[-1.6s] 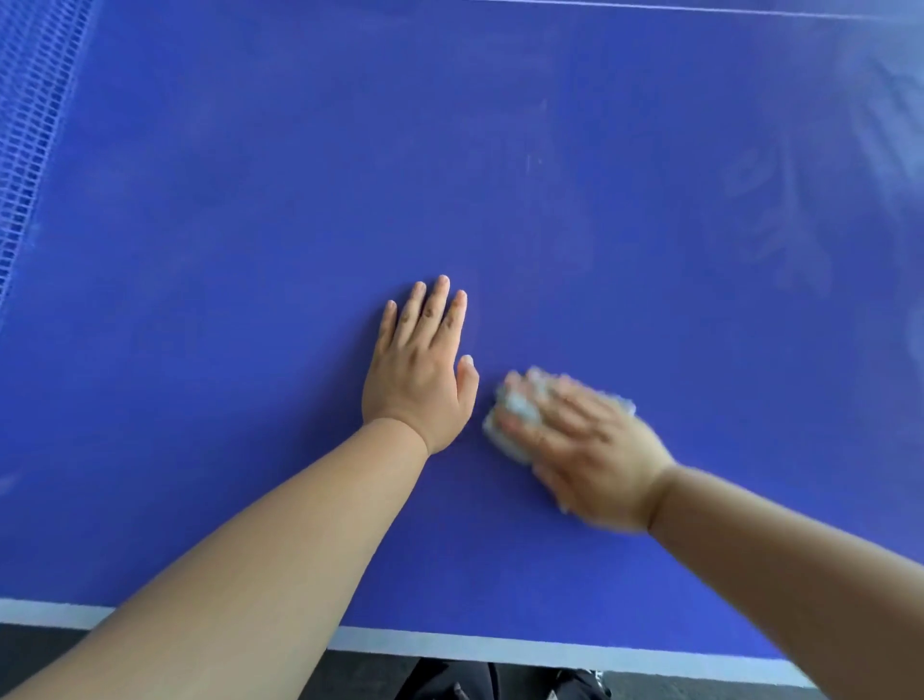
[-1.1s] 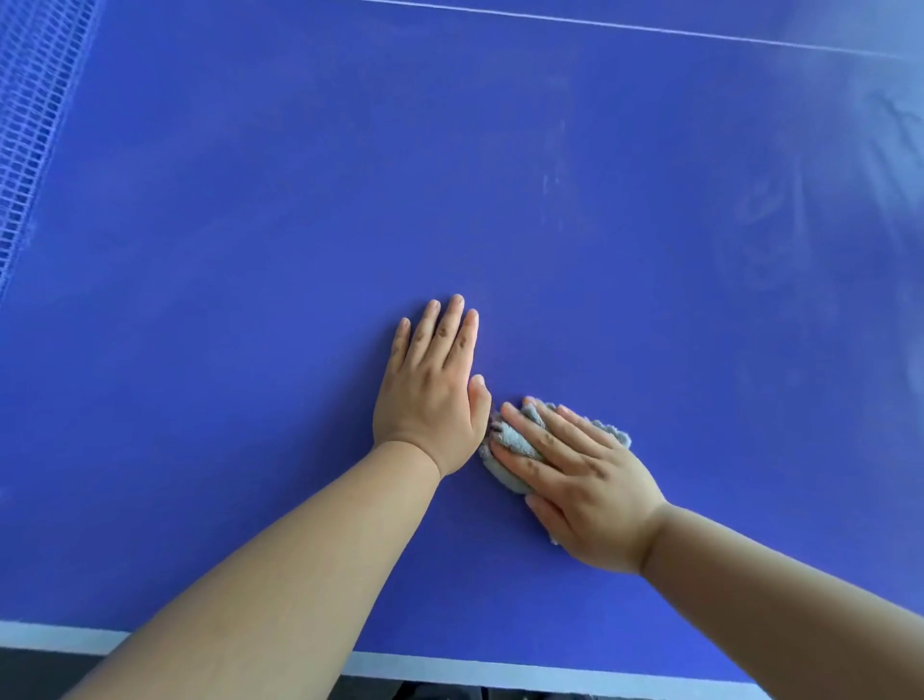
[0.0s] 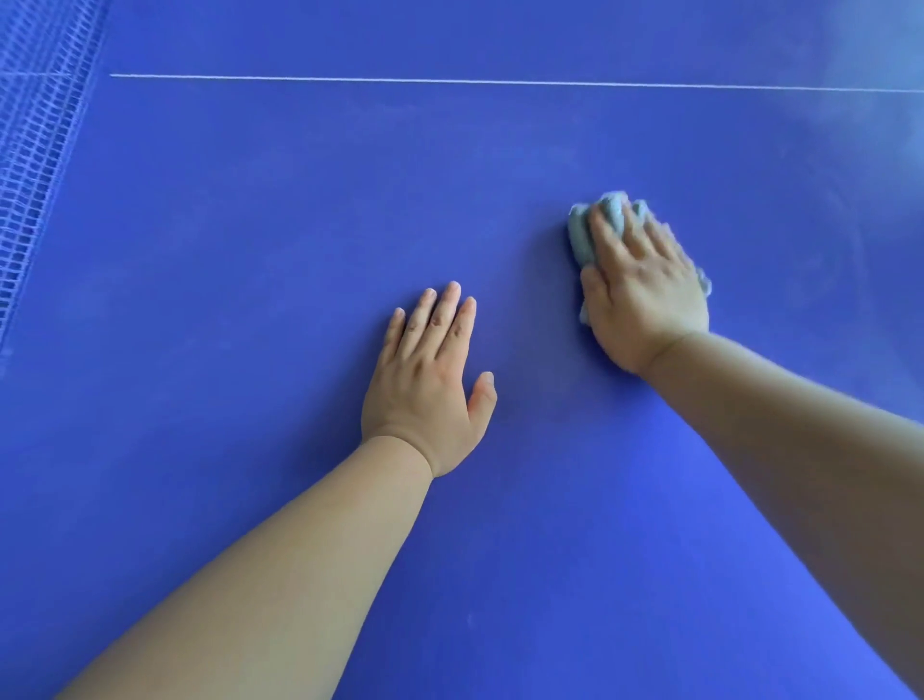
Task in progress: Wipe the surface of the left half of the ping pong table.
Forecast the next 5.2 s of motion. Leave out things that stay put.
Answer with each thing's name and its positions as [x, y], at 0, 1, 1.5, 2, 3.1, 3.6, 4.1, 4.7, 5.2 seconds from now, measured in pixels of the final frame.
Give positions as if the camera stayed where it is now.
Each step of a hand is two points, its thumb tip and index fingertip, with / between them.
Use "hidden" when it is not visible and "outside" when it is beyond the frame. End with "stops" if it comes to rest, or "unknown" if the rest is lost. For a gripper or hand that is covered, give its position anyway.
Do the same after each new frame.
light blue-gray cleaning cloth: [627, 257] [611, 258] [541, 387] [543, 333] [541, 112] [521, 113] [512, 293] [483, 263] [483, 250]
left hand: [481, 370]/[460, 301] [465, 365]/[439, 302] [464, 364]/[438, 301] [466, 370]/[439, 303] [455, 233]/[440, 181] [454, 231]/[430, 178] [448, 226]/[422, 177] [401, 380]/[370, 307] [393, 373]/[368, 304]
right hand: [590, 273]/[592, 218] [580, 289]/[578, 222] [528, 425]/[486, 380] [533, 363]/[499, 317] [521, 128]/[510, 81] [507, 133]/[487, 87] [501, 326]/[463, 285] [477, 300]/[442, 252] [469, 283]/[435, 238]

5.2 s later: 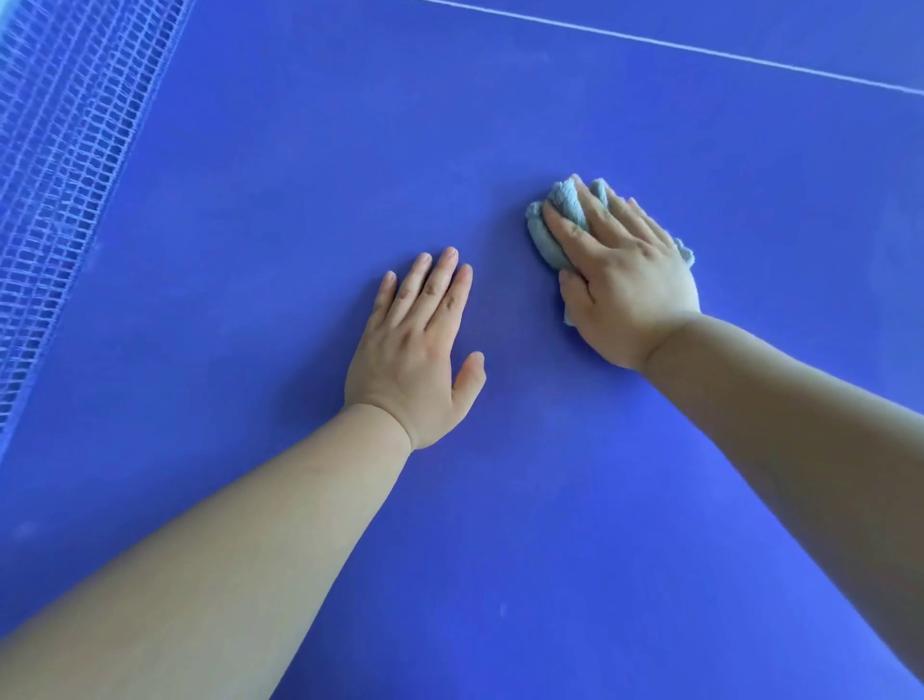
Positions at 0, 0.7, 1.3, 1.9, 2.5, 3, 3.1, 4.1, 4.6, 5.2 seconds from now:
light blue-gray cleaning cloth: [595, 238] [555, 402] [556, 453] [523, 588] [530, 609] outside [520, 657] outside [331, 693] [332, 626]
left hand: [470, 350]/[456, 271] [465, 351]/[457, 273] [406, 566]/[409, 470] [402, 571]/[411, 473] [396, 568]/[408, 486] [254, 629]/[254, 538] [255, 623]/[255, 536] [247, 620]/[256, 534] stops
right hand: [571, 271]/[543, 214] [535, 437]/[507, 369] [532, 484]/[510, 417] [491, 618]/[476, 542] [491, 630]/[497, 550] outside [478, 675]/[488, 589] outside/[288, 691] outside/[279, 648] [293, 654]/[292, 577]

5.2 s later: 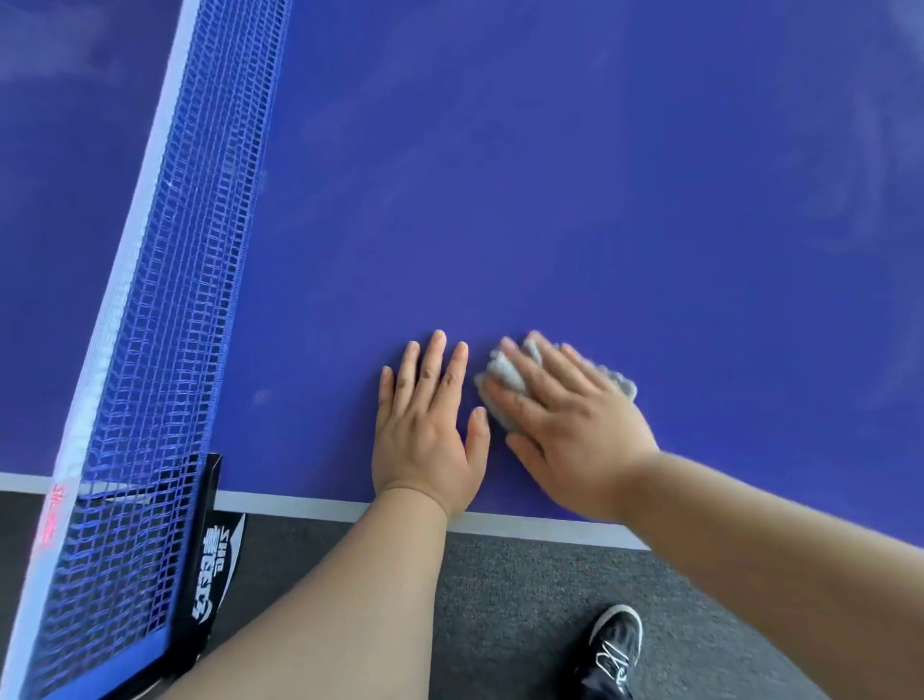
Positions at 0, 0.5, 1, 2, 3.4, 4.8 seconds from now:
light blue-gray cleaning cloth: [546, 391] [573, 274] [624, 273] [569, 238] [563, 224] outside
left hand: [471, 409]/[455, 348] [471, 407]/[452, 346] [472, 410]/[454, 347] [482, 209]/[469, 167] [485, 209]/[471, 171] [470, 90]/[444, 53]
right hand: [519, 423]/[498, 366] [530, 301]/[523, 255] [581, 305]/[583, 248] [540, 269]/[528, 219] [541, 262]/[517, 211] [570, 14]/outside

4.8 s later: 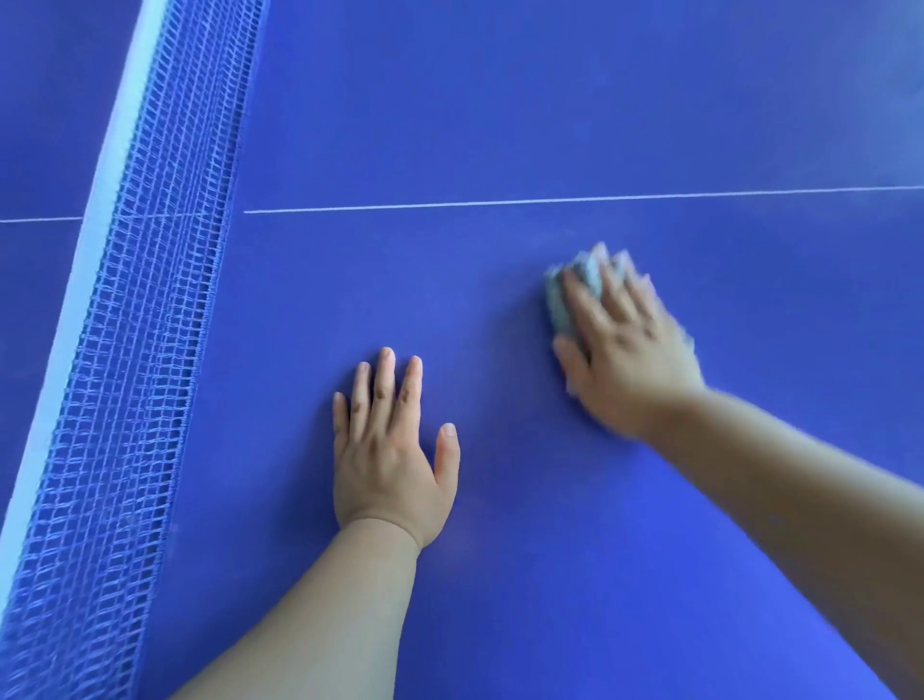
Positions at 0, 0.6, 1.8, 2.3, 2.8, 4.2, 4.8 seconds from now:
light blue-gray cleaning cloth: [605, 310] [549, 318] [516, 435] [488, 383] [409, 274] [434, 443] [436, 567]
left hand: [439, 424]/[407, 362] [441, 420]/[409, 362] [435, 420]/[399, 362] [323, 411]/[285, 356] [321, 409]/[287, 352] [310, 415]/[283, 353] [311, 415]/[281, 354]
right hand: [562, 336]/[566, 275] [524, 354]/[501, 297] [495, 472]/[457, 429] [464, 420]/[444, 364] [375, 315]/[361, 263] [439, 489]/[386, 452] [437, 614]/[385, 575]

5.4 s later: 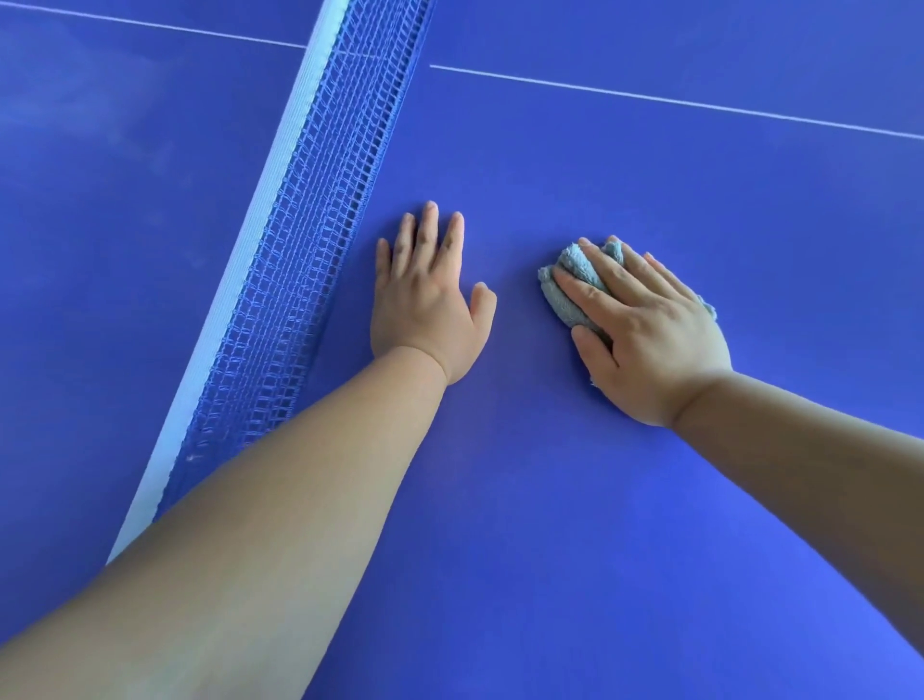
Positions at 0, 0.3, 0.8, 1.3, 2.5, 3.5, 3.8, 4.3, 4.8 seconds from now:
light blue-gray cleaning cloth: [612, 297] [599, 257] [601, 267] [590, 336] [614, 580] outside [646, 671] outside outside
left hand: [471, 284]/[449, 219] [454, 379]/[438, 320] [444, 468]/[429, 390] [440, 467]/[427, 389] [395, 635]/[387, 551] [388, 661]/[375, 567] [385, 668]/[373, 569] [373, 673]/[367, 589] [266, 689]/[264, 608]
right hand: [585, 322]/[565, 274] [575, 284]/[556, 235] [571, 302]/[548, 246] [556, 361]/[543, 297] [569, 599]/[572, 514] outside [590, 675]/[609, 592] outside outside

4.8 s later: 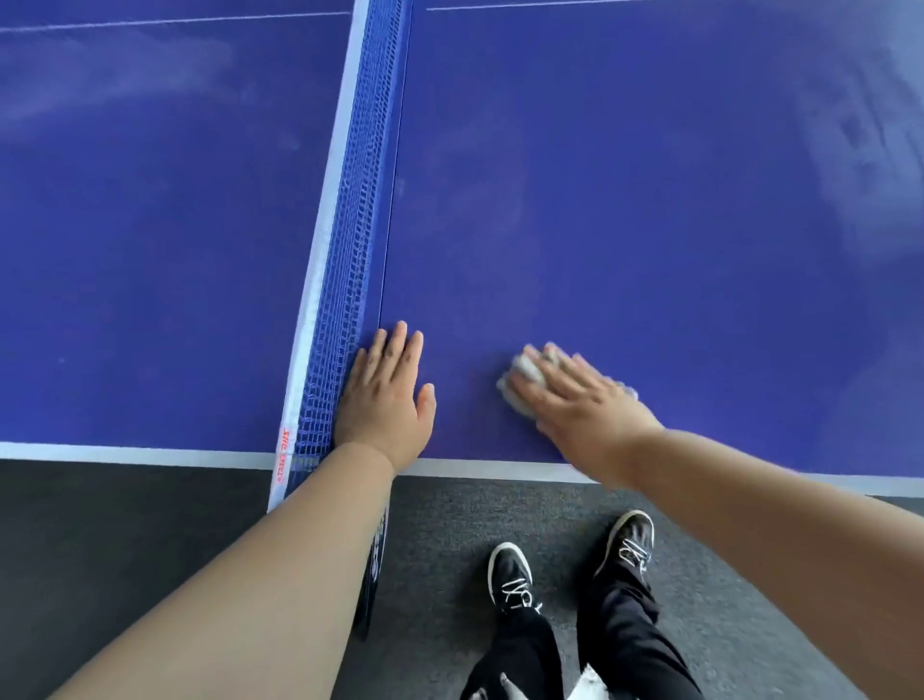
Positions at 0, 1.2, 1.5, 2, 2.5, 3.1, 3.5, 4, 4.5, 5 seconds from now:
light blue-gray cleaning cloth: [556, 393] [506, 311] [502, 408] [535, 212] [512, 234] [529, 174] [491, 255] [481, 242] [530, 90] [509, 50]
left hand: [425, 380]/[410, 328] [423, 384]/[414, 329] [423, 381]/[414, 327] [419, 251]/[406, 214] [422, 236]/[402, 192] [420, 237]/[400, 194] [420, 241]/[401, 197] [420, 239]/[401, 199] [426, 127]/[404, 95] [423, 126]/[403, 95]
right hand: [547, 417]/[517, 369] [490, 340]/[471, 297] [489, 442]/[457, 399] [506, 228]/[510, 186] [487, 266]/[478, 223] [498, 198]/[502, 158] [478, 290]/[458, 245] [471, 271]/[446, 231] [494, 107]/[503, 79] [479, 60]/[486, 32]

